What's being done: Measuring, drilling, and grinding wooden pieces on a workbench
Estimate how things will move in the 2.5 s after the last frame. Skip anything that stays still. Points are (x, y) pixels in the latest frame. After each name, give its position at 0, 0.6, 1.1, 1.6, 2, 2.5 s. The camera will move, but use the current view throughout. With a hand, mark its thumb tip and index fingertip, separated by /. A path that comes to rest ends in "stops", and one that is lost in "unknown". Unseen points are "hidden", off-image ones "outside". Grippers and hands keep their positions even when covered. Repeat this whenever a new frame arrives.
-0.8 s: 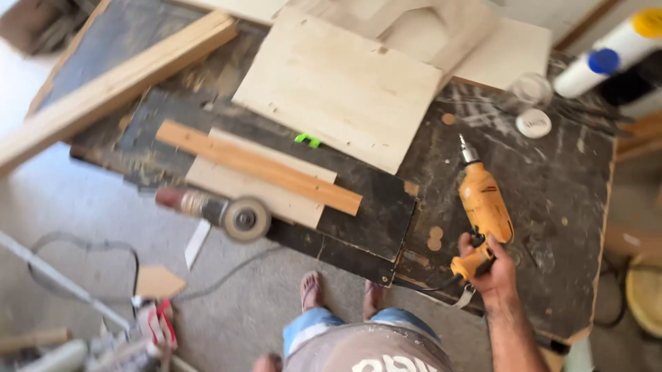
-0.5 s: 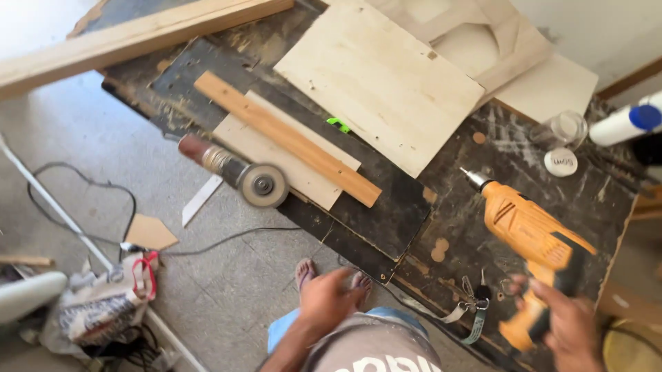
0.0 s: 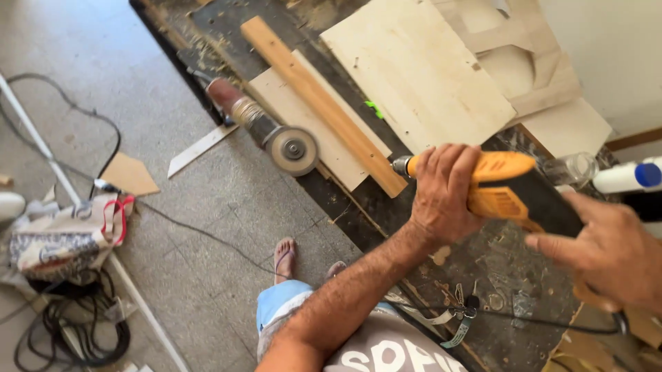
orange and black corded drill: (507, 191) (495, 156) (484, 127) (476, 117) (481, 114) (482, 113)
left hand: (495, 196)/(475, 150) (482, 168)/(448, 117) (471, 147)/(431, 97) (469, 147)/(424, 93) (481, 146)/(429, 89) (475, 142)/(431, 92)
right hand: (529, 239)/(534, 212) (511, 196)/(519, 180) (501, 165)/(492, 140) (500, 155)/(492, 138) (506, 151)/(500, 137) (512, 151)/(505, 135)

